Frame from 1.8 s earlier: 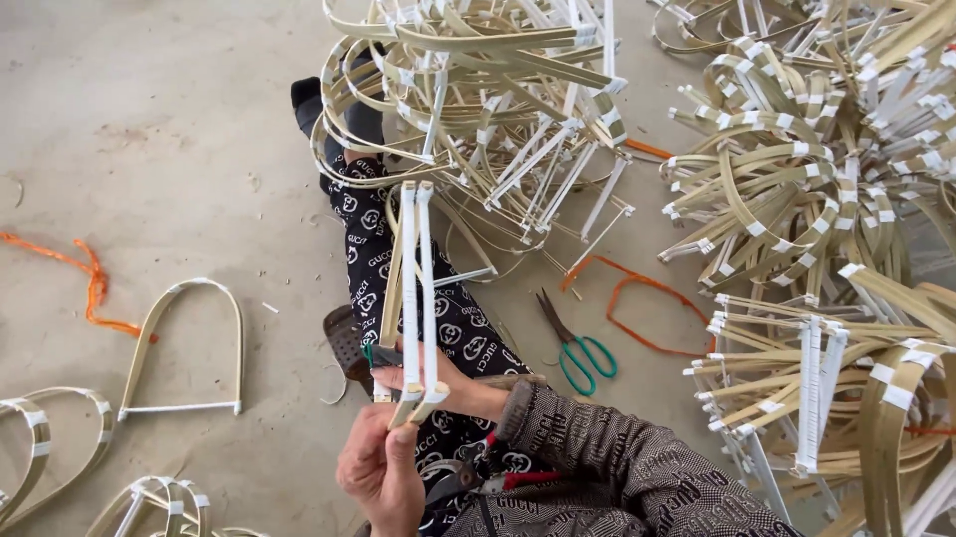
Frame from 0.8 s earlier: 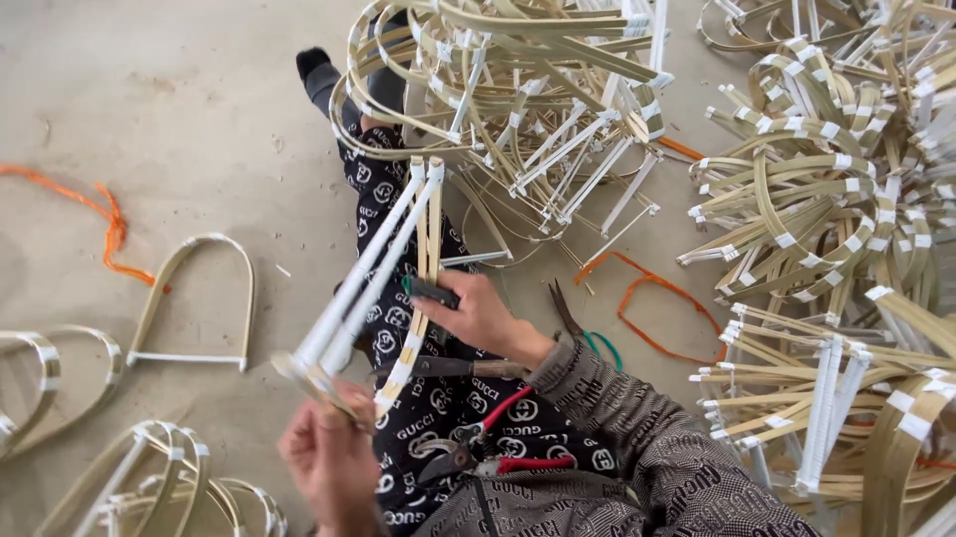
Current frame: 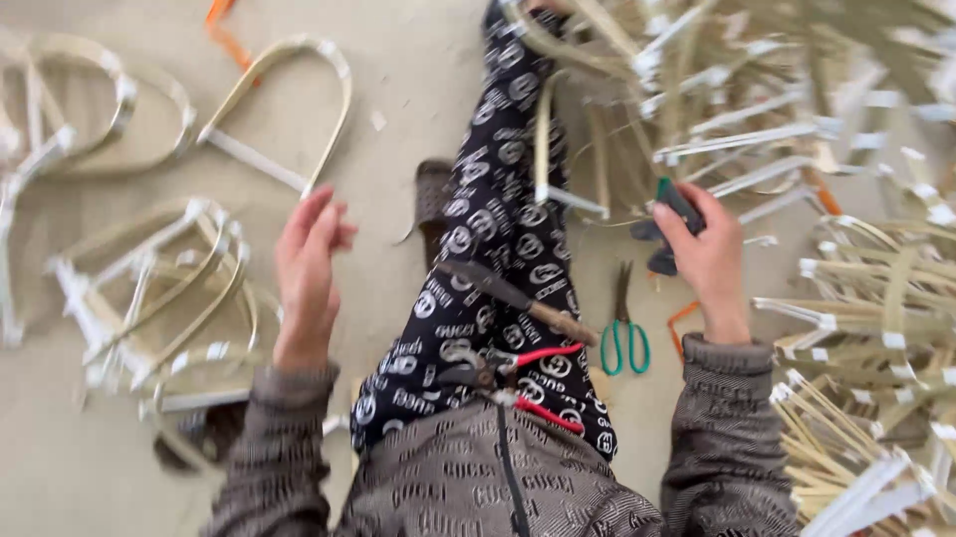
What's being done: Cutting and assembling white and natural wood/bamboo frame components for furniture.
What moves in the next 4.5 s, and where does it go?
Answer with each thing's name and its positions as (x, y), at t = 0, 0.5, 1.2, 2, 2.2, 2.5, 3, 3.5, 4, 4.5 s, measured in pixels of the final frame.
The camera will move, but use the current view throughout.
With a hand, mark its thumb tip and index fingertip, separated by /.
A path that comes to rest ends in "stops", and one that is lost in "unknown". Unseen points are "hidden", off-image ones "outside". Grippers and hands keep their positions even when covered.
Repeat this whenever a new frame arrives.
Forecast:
U-shaped bamboo frame with white crossbar: (284, 116) (250, 145) (261, 180) (349, 217) (368, 207) (300, 212) (253, 202) (246, 238) (317, 290) (297, 287)
grey cloth with green edge: (672, 224) (662, 318) (408, 232) (430, 210) stops
knife with wooden handle: (515, 300) (515, 300) (515, 300) (515, 300) (515, 300) (515, 300) (515, 300) (515, 300) (487, 289) (539, 250)
left hand: (329, 214)/(326, 190) (306, 195)/(288, 174) (213, 249)/(226, 224) (305, 300)/(289, 266) (348, 295)/(279, 208) (282, 276)/(326, 247) (258, 298)/(309, 273) (264, 183)/(270, 159) (380, 243)/(381, 205) (393, 252)/(409, 229)
right hand: (659, 210)/(674, 185) (654, 305)/(668, 296) (420, 228)/(392, 230) (460, 175)/(449, 159) (468, 186)/(454, 174) (473, 218)/(454, 195) (461, 271)/(456, 220) (449, 335)/(455, 309) (491, 326)/(483, 273) (514, 361)/(497, 305)

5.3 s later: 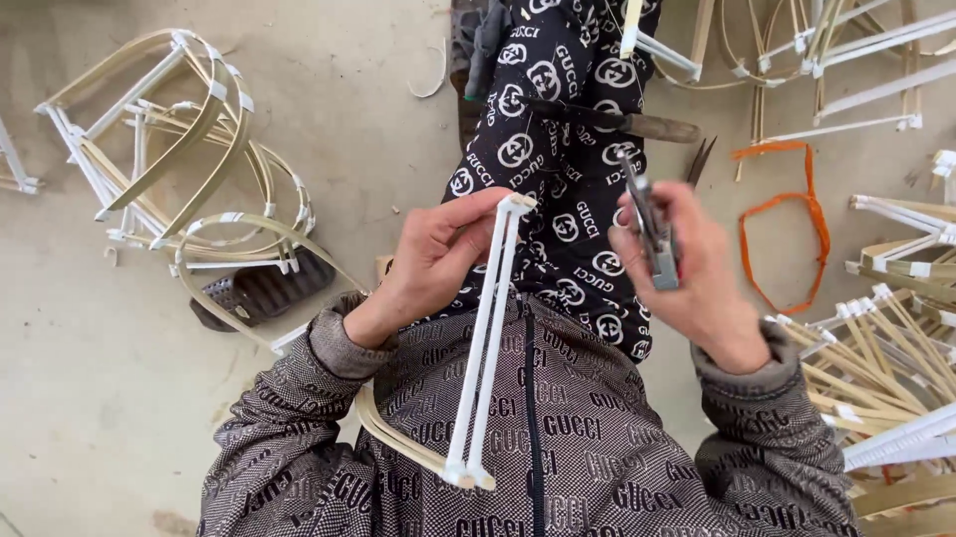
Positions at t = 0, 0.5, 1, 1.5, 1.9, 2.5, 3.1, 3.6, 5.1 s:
U-shaped bamboo frame with white crossbar: (456, 343) (462, 332) (459, 356) (409, 246) (500, 274) (474, 327) (483, 333) (475, 339) (446, 325)
red-handled pruning shears: (651, 231) (624, 217) (577, 241) (584, 198) (604, 153) (616, 195) (684, 246) (671, 235) (588, 231)
left hand: (499, 223)/(520, 194) (509, 217)/(530, 192) (508, 233)/(535, 209) (357, 114)/(363, 71) (418, 394)/(462, 283) (528, 214)/(550, 191) (524, 212)/(548, 194) (521, 212)/(543, 190) (510, 214)/(533, 185)
right hand: (620, 241)/(629, 210) (615, 231)/(636, 166) (587, 259)/(574, 188) (544, 244)/(535, 188) (552, 210)/(535, 155) (574, 241)/(571, 189) (633, 235)/(647, 204) (613, 244)/(612, 202) (578, 258)/(616, 201)

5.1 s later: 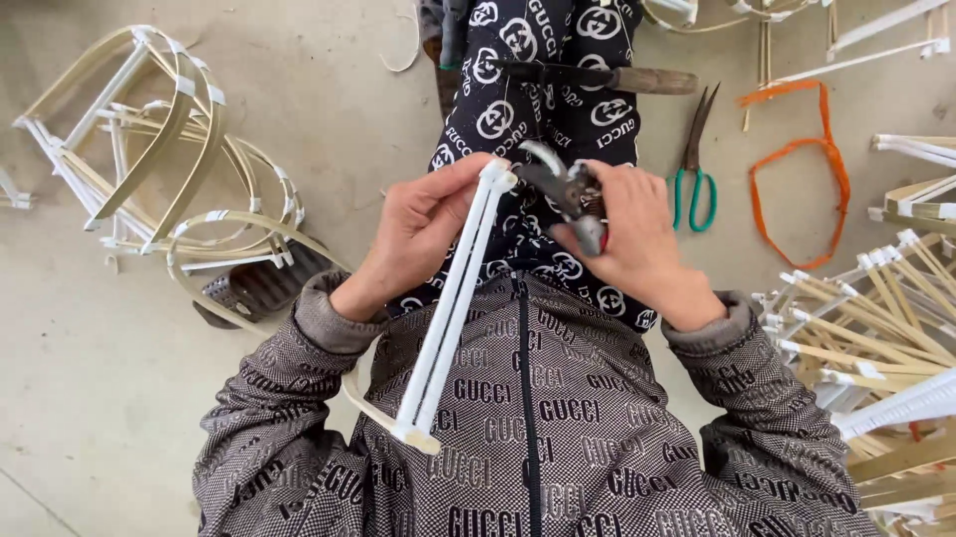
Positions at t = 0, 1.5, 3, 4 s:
U-shaped bamboo frame with white crossbar: (426, 313) outside hidden hidden
U-shaped bamboo frame with white crossbar: (122, 137) (122, 137) (122, 137) (331, 217)
red-handled pruning shears: (571, 197) (540, 218) (540, 218) (525, 227)
left hand: (478, 191)/(497, 157) (34, 287)/outside (143, 136)/(161, 135) (347, 186)/(365, 140)

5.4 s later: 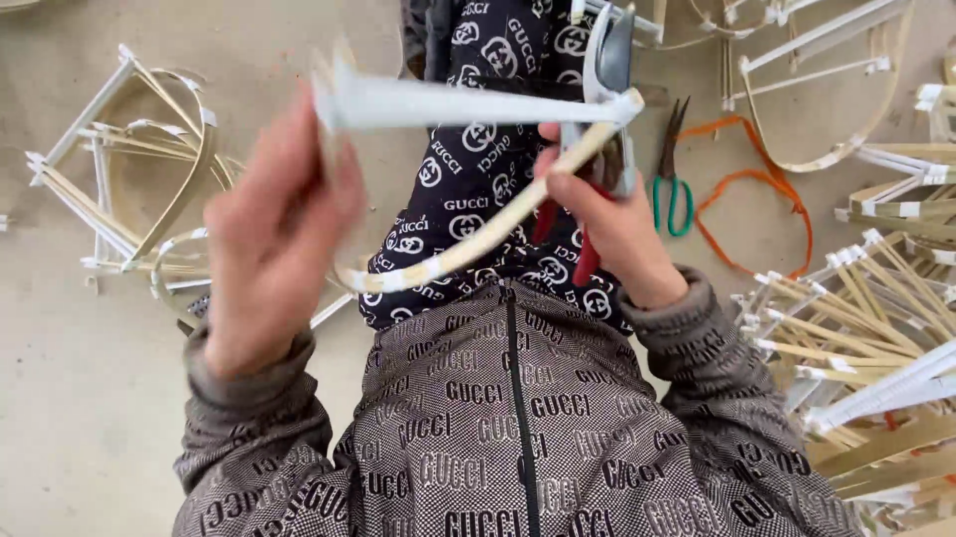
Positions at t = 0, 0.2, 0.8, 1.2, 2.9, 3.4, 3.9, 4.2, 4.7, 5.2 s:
U-shaped bamboo frame with white crossbar: (456, 179) (479, 261) (470, 316) (468, 329) (304, 240) (458, 200) (556, 209) (559, 214) (570, 211) (567, 225)
grey cloth with green edge: (433, 42) (433, 42) (433, 42) (433, 42) hidden outside (445, 148) (458, 304) (449, 248) (464, 132)
red-handled pruning shears: (605, 127) (564, 139) (814, 124) (558, 202) (549, 219) stops
left hand: (344, 191)/(324, 98) (455, 227)/(482, 165) (498, 185)/(520, 155) (496, 199)/(518, 173) (315, 106)/(323, 80) (352, 109)/(331, 62) (336, 105)/(384, 66) (323, 107)/(388, 65) (322, 112)/(402, 54) (320, 119)/(405, 73)
right hand: (549, 187)/(547, 129) (515, 194)/(509, 145) (682, 150)/(727, 92) (563, 228)/(550, 159) unknown

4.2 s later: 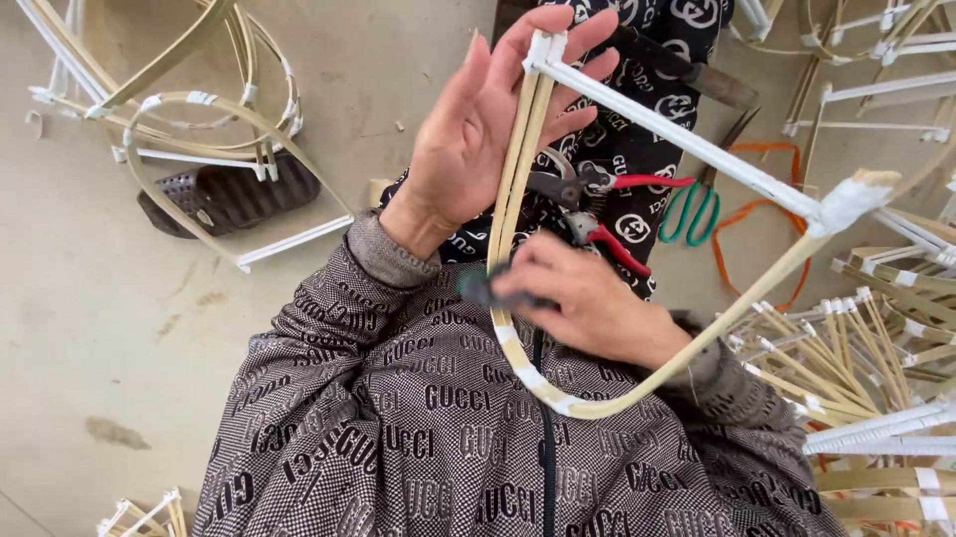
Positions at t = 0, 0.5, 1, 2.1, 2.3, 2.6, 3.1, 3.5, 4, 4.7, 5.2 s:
U-shaped bamboo frame with white crossbar: (657, 239) (660, 235) (662, 252) (683, 242) (678, 233) (473, 96) (696, 266) (659, 271) (719, 271) (604, 185) (635, 123)
grey cloth with green edge: (500, 289) (511, 227) (575, 111) (562, 213) (554, 291) (716, 170) (630, 133) (631, 141) (644, 129) (636, 86) (624, 89)
left hand: (477, 38)/(563, 16) (453, 37)/(572, 7) (467, 50)/(572, 32) (515, 47)/(621, 49) (487, 38)/(548, 69) (314, 161)/(231, 67) (588, 239)/(600, 166) (570, 176)/(587, 151) (581, 182)/(594, 117) (573, 176)/(590, 146) (561, 167)/(576, 138)
right hand: (523, 297)/(511, 271) (531, 255)/(518, 233) (563, 124)/(578, 94) (544, 248)/(542, 225) (555, 295)/(546, 276) (710, 175)/(720, 140) (587, 133)/(598, 94) (575, 149)/(618, 97) (603, 127)/(622, 104) (602, 108)/(622, 86) (578, 118)/(589, 107)

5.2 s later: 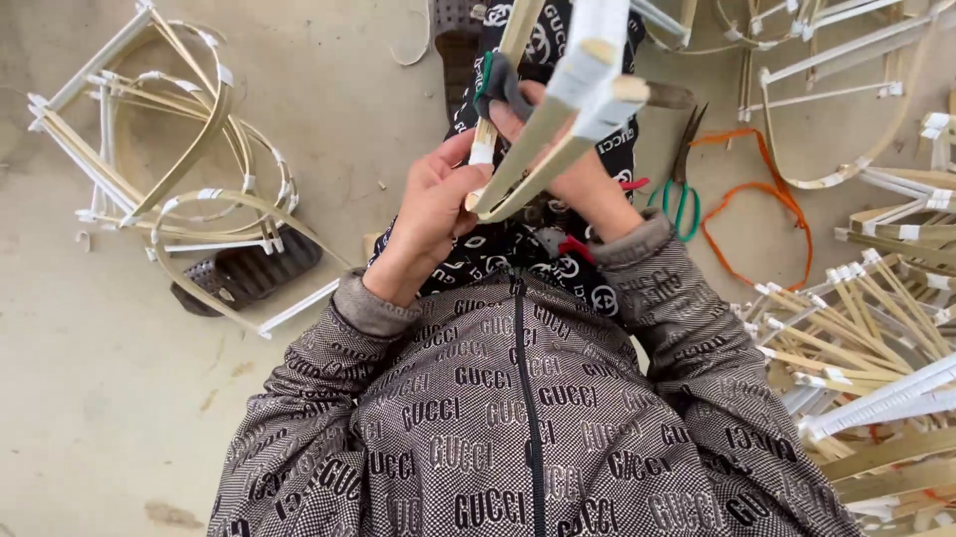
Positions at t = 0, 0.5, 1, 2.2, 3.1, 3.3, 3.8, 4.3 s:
U-shaped bamboo frame with white crossbar: (545, 112) (472, 98) (527, 124) (541, 131) (557, 137) (528, 131) (528, 135) (484, 54)
grey cloth with green edge: (500, 87) (588, 56) (486, 119) (572, 64) (670, 26) (563, 117) (533, 192) (506, 155)
left hand: (487, 170)/(498, 140) (486, 176)/(497, 156) (490, 183)/(505, 166) (487, 191)/(506, 169) (484, 223)/(502, 199) (478, 219)/(494, 202) (491, 226)/(505, 207) (480, 201)/(492, 176)
right hand: (490, 122)/(502, 109) (549, 79)/(550, 52) (499, 153)/(500, 117) (540, 103)/(543, 78) (595, 42)/(607, 34) (532, 118)/(525, 106) (518, 170)/(521, 145) (502, 168)/(505, 125)

